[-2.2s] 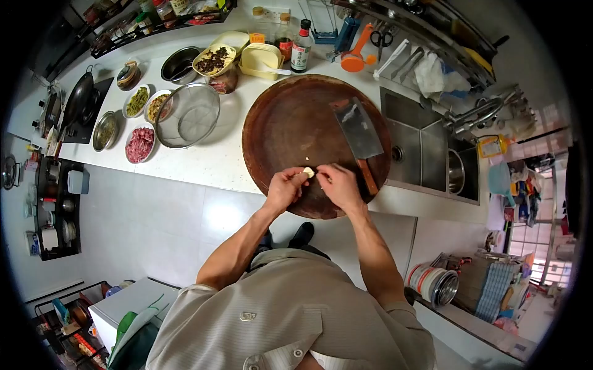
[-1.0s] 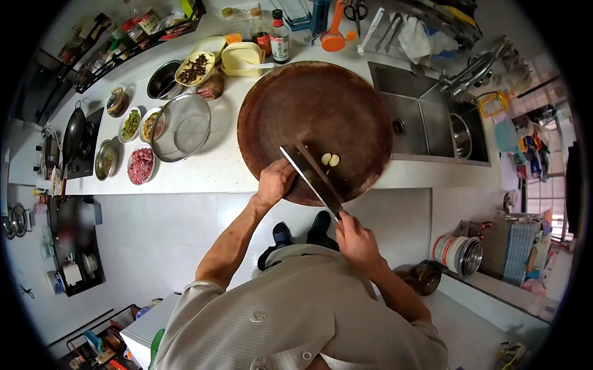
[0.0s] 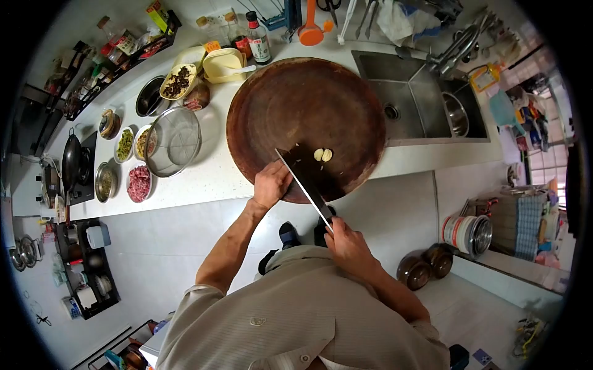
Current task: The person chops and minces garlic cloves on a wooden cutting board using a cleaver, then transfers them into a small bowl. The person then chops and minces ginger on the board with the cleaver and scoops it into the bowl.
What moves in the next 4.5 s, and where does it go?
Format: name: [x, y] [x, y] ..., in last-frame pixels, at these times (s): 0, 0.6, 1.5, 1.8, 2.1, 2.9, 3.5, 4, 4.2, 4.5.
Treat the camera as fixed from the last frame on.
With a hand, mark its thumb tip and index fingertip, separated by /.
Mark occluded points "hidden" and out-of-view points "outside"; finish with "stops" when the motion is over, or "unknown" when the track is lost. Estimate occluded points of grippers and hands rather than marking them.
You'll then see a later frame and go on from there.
cleaver with wooden handle: [304, 186] [344, 173] [360, 170] [350, 177] [337, 185] [335, 180] [359, 168] [357, 165] [355, 171] [348, 185]
peeled garlic clove: [319, 154] [319, 154] [317, 154] [311, 166] hidden hidden [298, 160] stops
left hand: [288, 174]/[292, 165] [300, 162]/[300, 159] [310, 158]/[317, 149] [307, 179]/[307, 166] [309, 173]/[313, 165] [309, 174]/[312, 170] [319, 164]/[318, 159] [308, 162]/[311, 162] [297, 170]/[300, 167] [305, 177]/[308, 174]
right hand: [328, 234]/[333, 228] [357, 230]/[361, 218] [378, 223]/[379, 210] [371, 228]/[372, 214] [365, 235]/[368, 217] [365, 231]/[369, 223] [377, 226]/[380, 213] [375, 222]/[378, 216] [370, 224]/[375, 217] [366, 238]/[372, 235]

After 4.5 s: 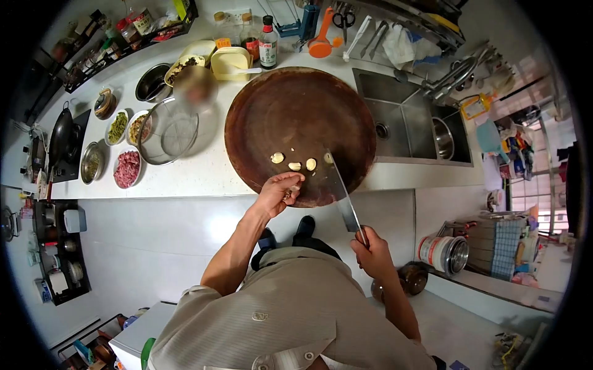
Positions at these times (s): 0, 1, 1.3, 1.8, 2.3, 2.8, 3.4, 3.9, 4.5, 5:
cleaver with wooden handle: [341, 191] [342, 165] [344, 162] [344, 158] [355, 148] [355, 159] [350, 192] [357, 226] [309, 267] [288, 322]
garlic peels and trimmings: [287, 194] hidden hidden hidden hidden hidden [309, 219] [309, 225] [289, 284] [319, 321]
left hand: [298, 180]/[302, 178] [311, 174]/[311, 166] [312, 174]/[310, 166] [309, 170]/[307, 165] [321, 189]/[323, 189] [307, 211]/[314, 210] [296, 209]/[305, 211] [297, 215]/[304, 215] [276, 283]/[278, 280] [309, 327]/[310, 320]
right hand: [352, 243]/[358, 241] [391, 181]/[383, 167] [393, 176]/[387, 162] [389, 174]/[385, 164] [398, 170]/[392, 160] [403, 176]/[395, 165] [397, 199]/[389, 187] [389, 233]/[383, 223] [352, 258]/[352, 255] [318, 314]/[317, 307]

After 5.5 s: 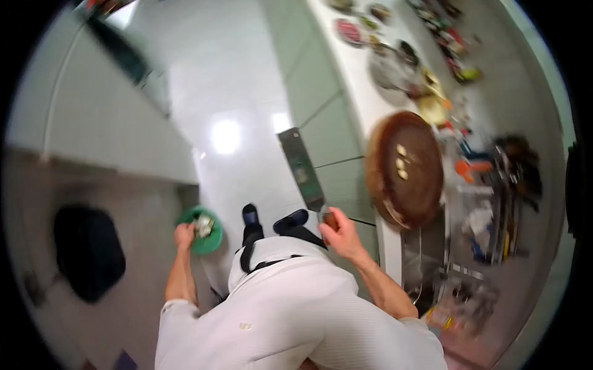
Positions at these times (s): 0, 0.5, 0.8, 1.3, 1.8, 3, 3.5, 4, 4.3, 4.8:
cleaver with wooden handle: [302, 171] [393, 194] [429, 202] [425, 204] [425, 200] [415, 182] [409, 182] stops
peeled garlic clove: [401, 150] [401, 150] [401, 150] [405, 157] [409, 163] hidden hidden hidden hidden hidden
left hand: [194, 226]/[190, 226] [278, 152]/[275, 144] [387, 146]/[393, 142] [405, 155]/[408, 155] [408, 174]/[416, 164] [402, 171]/[412, 172] [404, 169]/[413, 171] stops
right hand: [321, 225]/[324, 210] [383, 242]/[384, 239] [414, 233]/[414, 236] [415, 234]/[414, 239] [416, 230]/[415, 235] [407, 216]/[413, 215] [402, 218]/[407, 217] stops

